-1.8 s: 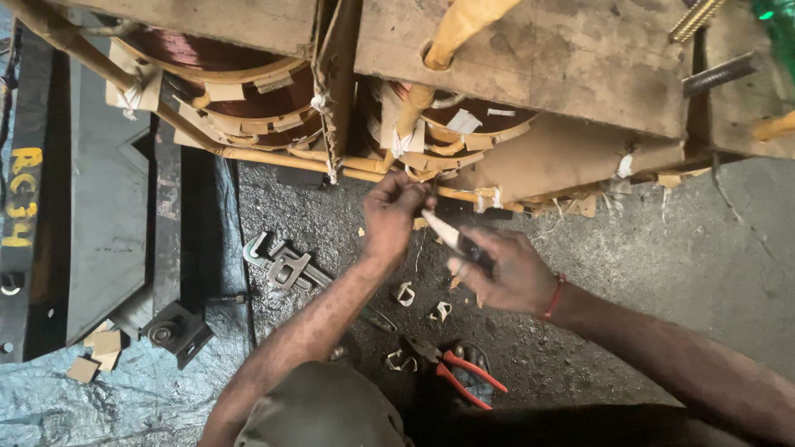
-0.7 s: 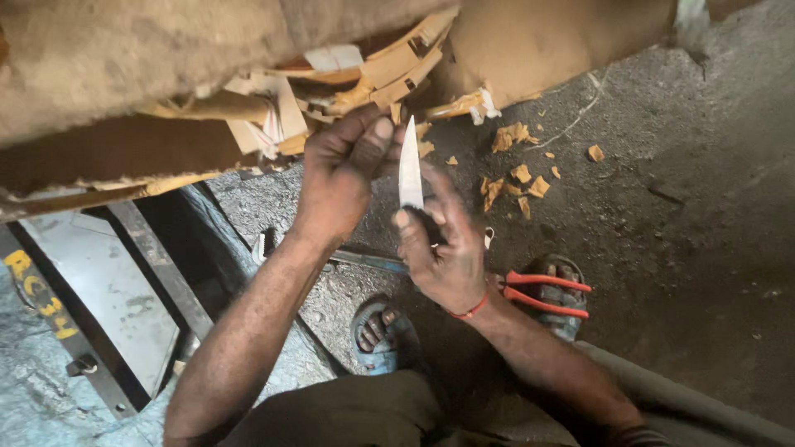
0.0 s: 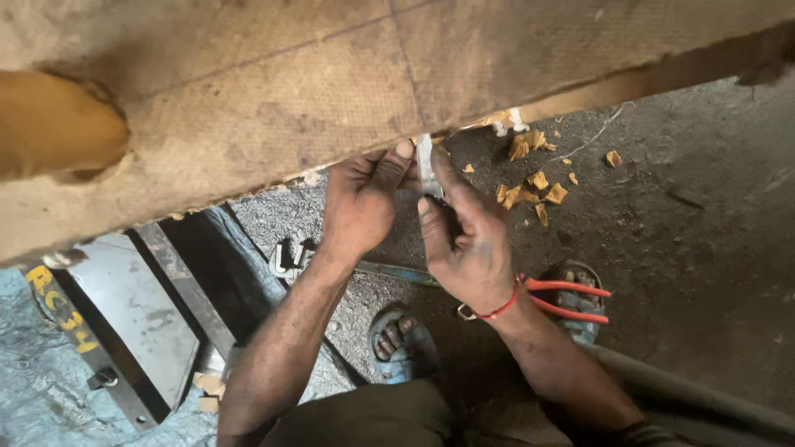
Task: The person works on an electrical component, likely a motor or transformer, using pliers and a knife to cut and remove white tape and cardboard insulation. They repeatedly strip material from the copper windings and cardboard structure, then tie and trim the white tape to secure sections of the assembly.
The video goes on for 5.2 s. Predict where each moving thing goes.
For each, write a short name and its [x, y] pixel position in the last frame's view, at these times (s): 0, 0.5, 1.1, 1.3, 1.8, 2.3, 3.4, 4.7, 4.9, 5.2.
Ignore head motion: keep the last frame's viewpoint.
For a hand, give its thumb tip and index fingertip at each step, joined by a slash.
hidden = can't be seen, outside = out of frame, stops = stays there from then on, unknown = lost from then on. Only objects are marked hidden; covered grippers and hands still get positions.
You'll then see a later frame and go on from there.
knife with black handle: [430, 190] [418, 189] [412, 215] [412, 199] [411, 207] [412, 215] [416, 211] [477, 178] [460, 158] [449, 143]
piece of brown insulating paper: [404, 134] [397, 134] [394, 143] [394, 138] [394, 143] [396, 145] [400, 142] [421, 142] [422, 146] [413, 138]
left hand: [401, 157]/[416, 159] [390, 158]/[402, 146] [387, 157]/[398, 142] [386, 163]/[396, 149] [389, 165]/[399, 149] [391, 158]/[400, 142] [392, 150]/[404, 136] [421, 172]/[408, 149] [418, 164]/[411, 151] [406, 159]/[403, 135]
right hand: [425, 218]/[437, 166] [415, 221]/[420, 173] [407, 229]/[413, 179] [408, 227]/[413, 176] [405, 230]/[412, 184] [406, 229]/[414, 180] [405, 227]/[414, 179] [461, 192]/[457, 168] [432, 166]/[433, 153] [418, 140]/[412, 138]

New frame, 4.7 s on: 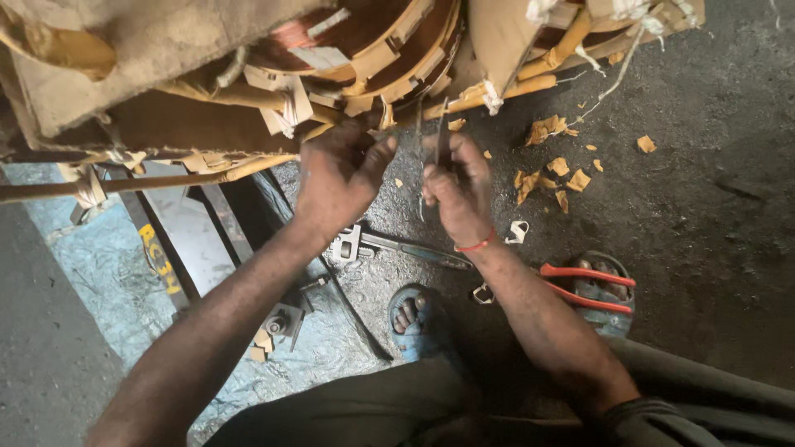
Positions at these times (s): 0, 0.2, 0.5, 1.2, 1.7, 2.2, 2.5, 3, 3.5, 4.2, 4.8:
knife with black handle: [441, 149] [427, 131] [417, 118] [420, 133] [415, 138] [385, 145] hidden hidden hidden hidden hidden
piece of brown insulating paper: [386, 117] [386, 120] [379, 113] [379, 129] [371, 133] [373, 134] [367, 132] [351, 129] [358, 130] [364, 128] [369, 126]
left hand: [385, 142]/[379, 124] [377, 133]/[376, 124] [368, 130]/[366, 110] [349, 149]/[344, 128] [352, 149]/[361, 132] [364, 154]/[366, 136] [374, 137]/[379, 133] [364, 133]/[365, 120] [352, 144]/[363, 131] [355, 138]/[375, 145] [376, 128]/[375, 117]
right hand: [424, 162]/[423, 141] [399, 138]/[403, 128] [387, 116]/[384, 115] [393, 127]/[391, 136] [386, 128]/[381, 124] [378, 184]/[379, 168] [376, 156]/[377, 131] [349, 131]/[347, 121] [359, 135]/[357, 120] [369, 160]/[367, 155] [357, 136]/[359, 119]

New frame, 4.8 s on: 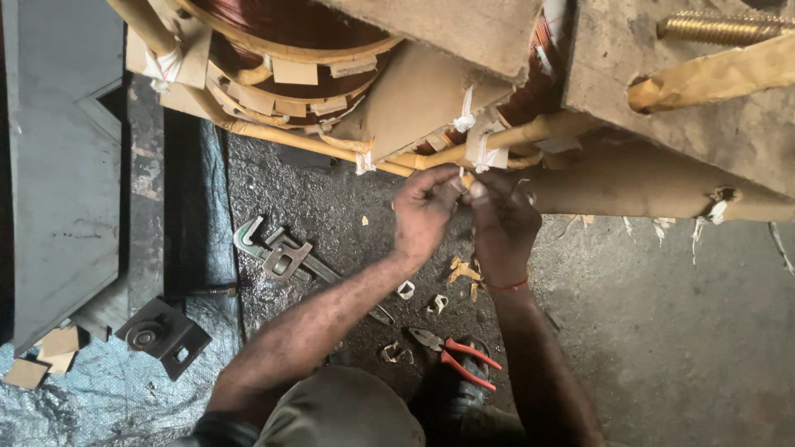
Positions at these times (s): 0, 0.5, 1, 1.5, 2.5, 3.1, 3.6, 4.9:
piece of brown insulating paper: [468, 180] [465, 190] [435, 196] [413, 186] [436, 189] [442, 185] hidden [450, 180]
left hand: [458, 181]/[459, 171] [446, 186]/[462, 179] [421, 183]/[424, 179] [406, 190]/[408, 193] [429, 239]/[427, 244] [435, 196]/[439, 182] [434, 196]/[439, 180] [432, 185]/[435, 174]
right hand: [477, 188]/[478, 174] [466, 196]/[463, 193] [444, 201]/[449, 183] [431, 193]/[440, 178] [450, 192]/[439, 175] [442, 193]/[450, 182] [449, 195]/[446, 187] [462, 181]/[460, 185]

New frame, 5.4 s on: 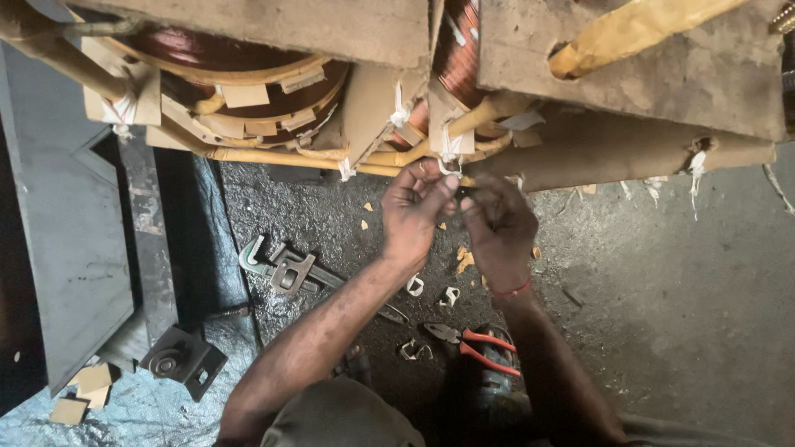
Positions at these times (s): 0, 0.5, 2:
knife with black handle: [481, 205] [477, 208] [599, 83]
right hand: [469, 196]/[478, 180] [458, 198]/[464, 197] [507, 357]/[494, 329]

